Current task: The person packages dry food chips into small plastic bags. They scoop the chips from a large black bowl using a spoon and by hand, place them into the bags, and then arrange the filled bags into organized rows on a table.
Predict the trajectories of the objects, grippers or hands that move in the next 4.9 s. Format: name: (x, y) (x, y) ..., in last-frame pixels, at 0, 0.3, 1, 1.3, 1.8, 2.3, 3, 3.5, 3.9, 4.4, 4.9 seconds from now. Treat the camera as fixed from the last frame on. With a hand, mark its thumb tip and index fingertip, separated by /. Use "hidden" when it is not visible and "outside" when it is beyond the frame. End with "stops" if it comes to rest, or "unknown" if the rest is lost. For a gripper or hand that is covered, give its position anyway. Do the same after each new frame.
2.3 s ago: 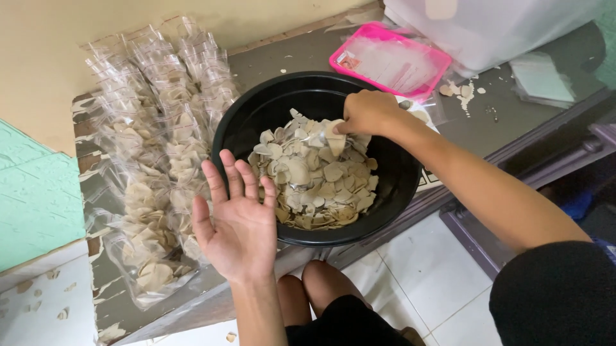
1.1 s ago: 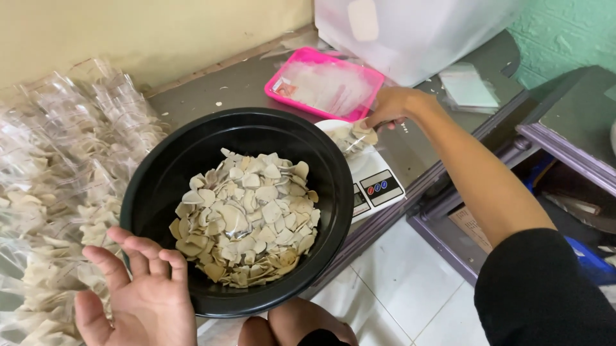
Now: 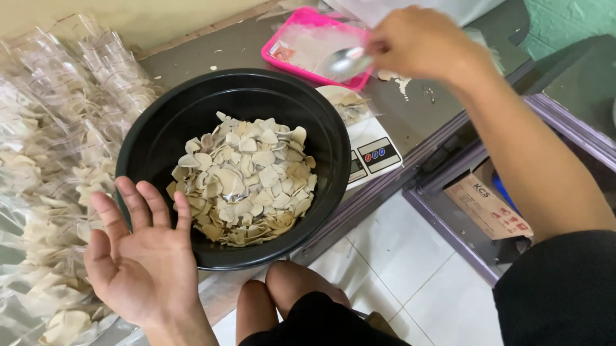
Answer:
clear plastic bag filled with chips: (347, 106) (347, 106) (347, 106) (347, 106) (344, 100) (356, 57) (150, 327) outside outside outside (91, 309)
metal spoon: (352, 61) (288, 171) (269, 198) stops
left hand: (96, 231)/(97, 200) (102, 230)/(103, 200) (101, 231)/(99, 200) (103, 228)/(101, 200) (102, 230)/(99, 200) (179, 212)/(181, 165) (140, 304)/(199, 227) (142, 330)/(166, 249) outside/(157, 258) (124, 334)/(165, 269) (113, 316)/(133, 239)
right hand: (376, 60)/(390, 72) (304, 156)/(314, 163) (365, 71)/(377, 87) (361, 83)/(362, 103) (356, 88)/(354, 96) (377, 7)/(385, 15) (212, 283)/(208, 243) outside/(155, 271) (156, 336)/(167, 246) (158, 303)/(148, 287) (211, 209)/(191, 192)

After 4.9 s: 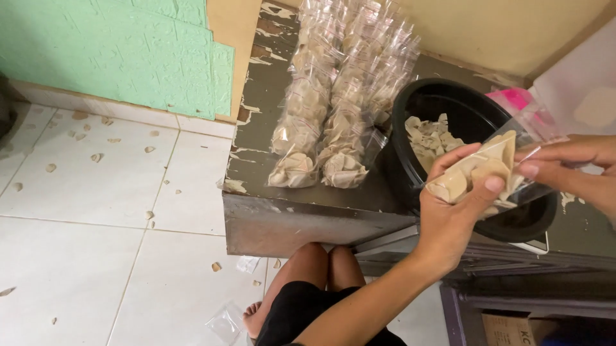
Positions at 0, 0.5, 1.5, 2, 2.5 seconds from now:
clear plastic bag filled with chips: (486, 168) (496, 117) (580, 89) (468, 32) (421, 35)
left hand: (497, 181)/(478, 150) (442, 182)/(437, 154) (457, 226)/(425, 180) (269, 223)/(265, 208) (411, 188)/(403, 185)
right hand: (524, 170)/(511, 152) (539, 107)/(525, 99) outside/(611, 74) (478, 24)/(476, 21) (442, 24)/(440, 19)

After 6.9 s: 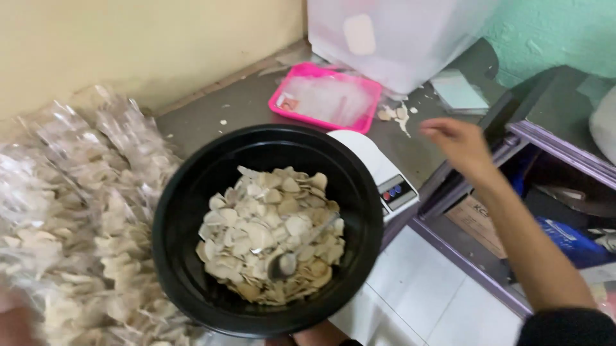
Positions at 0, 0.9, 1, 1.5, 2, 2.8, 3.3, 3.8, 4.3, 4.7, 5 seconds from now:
empty clear plastic bag: hidden (364, 90) (366, 91) (321, 196) (272, 184) (208, 191) (212, 188) (188, 169) (207, 179) (212, 152) (221, 167)
right hand: (427, 132)/(422, 124) (390, 72)/(390, 73) (395, 65)/(397, 66) (328, 266)/(324, 273) (290, 184)/(286, 159) (234, 200)/(214, 195) (240, 192)/(233, 188) (233, 205)/(214, 192) (242, 185)/(255, 181) (260, 160)/(244, 159) (250, 163)/(252, 169)

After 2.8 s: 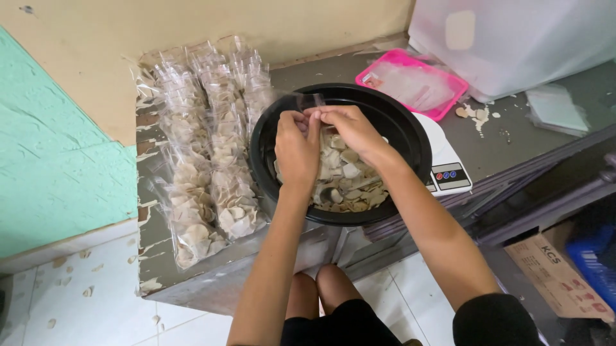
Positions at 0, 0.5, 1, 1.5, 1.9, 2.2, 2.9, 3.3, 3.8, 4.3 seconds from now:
empty clear plastic bag: (300, 108) (302, 109) (293, 87) (303, 97) (312, 79) (314, 91) (312, 96) (313, 102) (298, 118) (299, 119)
left hand: (315, 114)/(303, 121) (313, 119)/(312, 122) (286, 118)/(282, 104) (306, 110)/(306, 114) (323, 119)/(328, 106) (316, 101)/(300, 81) (329, 113)/(321, 100) (307, 98)/(297, 83) (299, 105)/(282, 85) (299, 105)/(284, 83)
right hand: (317, 117)/(304, 111) (320, 118)/(316, 114) (314, 120)/(305, 106) (323, 113)/(334, 110) (342, 96)/(330, 95) (334, 98)/(333, 104) (343, 82)/(314, 77) (339, 90)/(309, 86) (326, 107)/(297, 93) (328, 97)/(296, 96)

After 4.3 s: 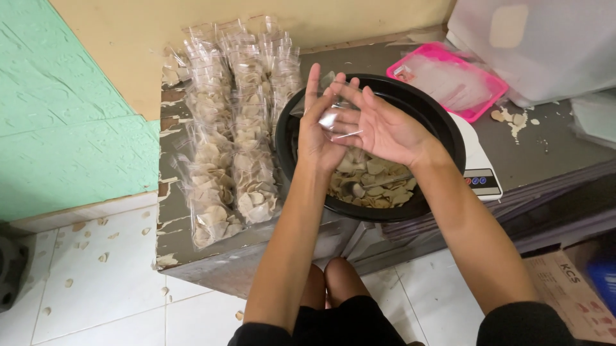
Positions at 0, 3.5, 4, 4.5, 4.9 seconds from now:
empty clear plastic bag: (329, 108) hidden hidden (369, 102) (335, 88)
clear plastic bag filled with chips: (175, 67) (176, 50) stops
left hand: (331, 93)/(316, 68) (190, 67)/(157, 50) (192, 66)/(148, 47) (83, 30)/(43, 32) (184, 50)/(130, 9)

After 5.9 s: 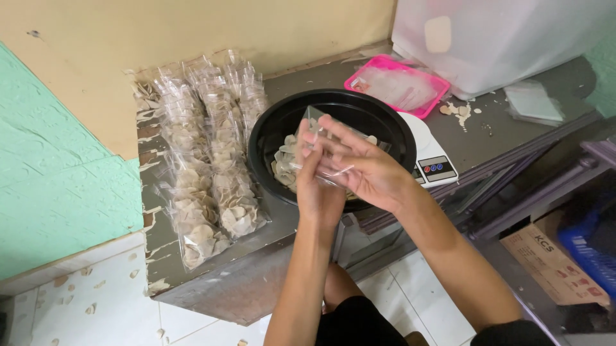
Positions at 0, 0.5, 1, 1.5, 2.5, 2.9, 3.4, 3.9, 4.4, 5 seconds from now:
metal spoon: (340, 187) (340, 187) (338, 182) (337, 189) (357, 122) (354, 136) (363, 147) hidden hidden hidden
empty clear plastic bag: (332, 149) (290, 143) (286, 143) (283, 146) (288, 149) stops
left hand: (316, 145)/(305, 121) (268, 128)/(259, 110) (255, 131)/(257, 116) (252, 133)/(255, 119) (259, 134)/(262, 122) stops
right hand: (334, 158)/(321, 120) (364, 129)/(343, 124) (359, 160)/(352, 167) (355, 186)/(360, 182) (372, 121)/(371, 122) (372, 132)/(365, 134) (380, 148)/(379, 148) (377, 160)/(379, 164) (345, 163)/(365, 163) (329, 178)/(353, 169)

